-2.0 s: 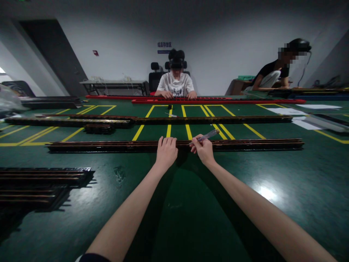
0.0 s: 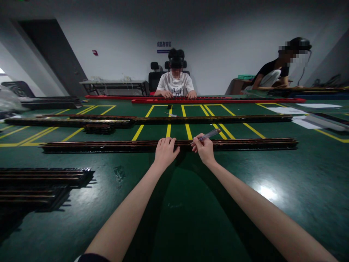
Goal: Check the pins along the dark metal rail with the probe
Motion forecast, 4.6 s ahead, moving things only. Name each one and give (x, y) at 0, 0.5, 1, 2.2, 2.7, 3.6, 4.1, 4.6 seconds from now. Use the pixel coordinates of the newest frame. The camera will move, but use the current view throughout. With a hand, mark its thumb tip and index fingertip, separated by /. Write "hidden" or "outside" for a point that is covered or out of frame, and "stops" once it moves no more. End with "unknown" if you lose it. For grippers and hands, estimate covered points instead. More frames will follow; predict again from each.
long dark metal rail with pins: (170, 146) (169, 146) (165, 146) (161, 147) (160, 147) (159, 146) (158, 146) (153, 146)
left hand: (179, 146)/(176, 140) (178, 146)/(176, 141) (174, 145)/(177, 141) (177, 147)/(178, 140) (179, 146)/(177, 140) (177, 145)/(176, 141) (175, 145)/(176, 140) (172, 146)/(176, 139)

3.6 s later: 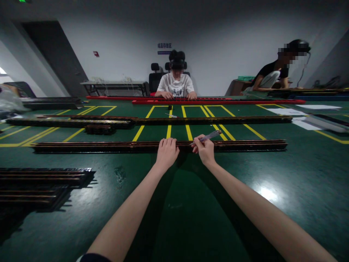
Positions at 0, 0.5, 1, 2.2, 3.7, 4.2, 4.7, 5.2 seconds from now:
long dark metal rail with pins: (159, 147) (158, 147) (153, 147) stops

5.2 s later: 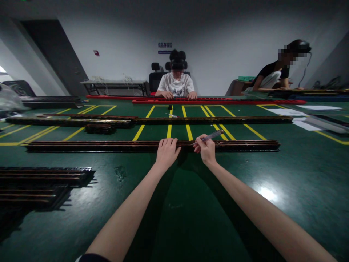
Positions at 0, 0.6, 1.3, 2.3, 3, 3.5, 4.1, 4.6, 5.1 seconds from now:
long dark metal rail with pins: (152, 146) (149, 146) (141, 146) (141, 146) (140, 146) (140, 146) (141, 146) (137, 146) (132, 146)
left hand: (180, 147)/(178, 141) (177, 145)/(176, 140) (171, 147)/(176, 139) (176, 147)/(178, 140) (178, 147)/(178, 140) (178, 147)/(177, 140) (179, 146)/(176, 138) (176, 145)/(175, 139) (173, 145)/(176, 139)

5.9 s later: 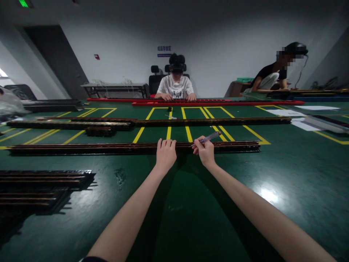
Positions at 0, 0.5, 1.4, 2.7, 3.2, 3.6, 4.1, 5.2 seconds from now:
long dark metal rail with pins: (132, 148) (129, 149) (129, 149) (128, 149) (125, 149) (122, 149) stops

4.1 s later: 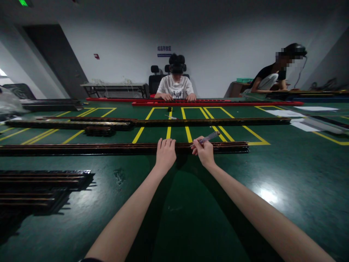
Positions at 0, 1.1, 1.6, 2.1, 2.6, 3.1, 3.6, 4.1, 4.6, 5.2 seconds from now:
long dark metal rail with pins: (121, 149) (120, 149) (119, 149) (116, 149) (112, 149) (109, 149) stops
left hand: (172, 148)/(175, 141) (178, 149)/(177, 142) (180, 149)/(177, 143) (177, 148)/(175, 142) (174, 148)/(176, 142) (172, 148)/(176, 142) (171, 149)/(176, 142) (171, 149)/(177, 142) (171, 149)/(176, 142) (178, 149)/(177, 142)

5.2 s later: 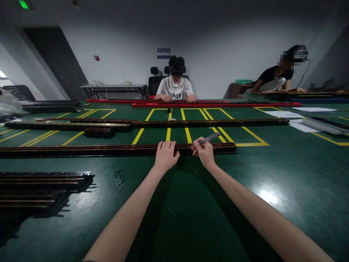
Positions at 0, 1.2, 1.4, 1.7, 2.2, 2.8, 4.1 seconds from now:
long dark metal rail with pins: (108, 151) (103, 151) (102, 151) stops
left hand: (178, 150)/(177, 143) (173, 149)/(176, 142) (172, 149)/(176, 142) (172, 149)/(176, 143) (170, 150)/(175, 143) (170, 150)/(175, 143) (178, 149)/(176, 143)

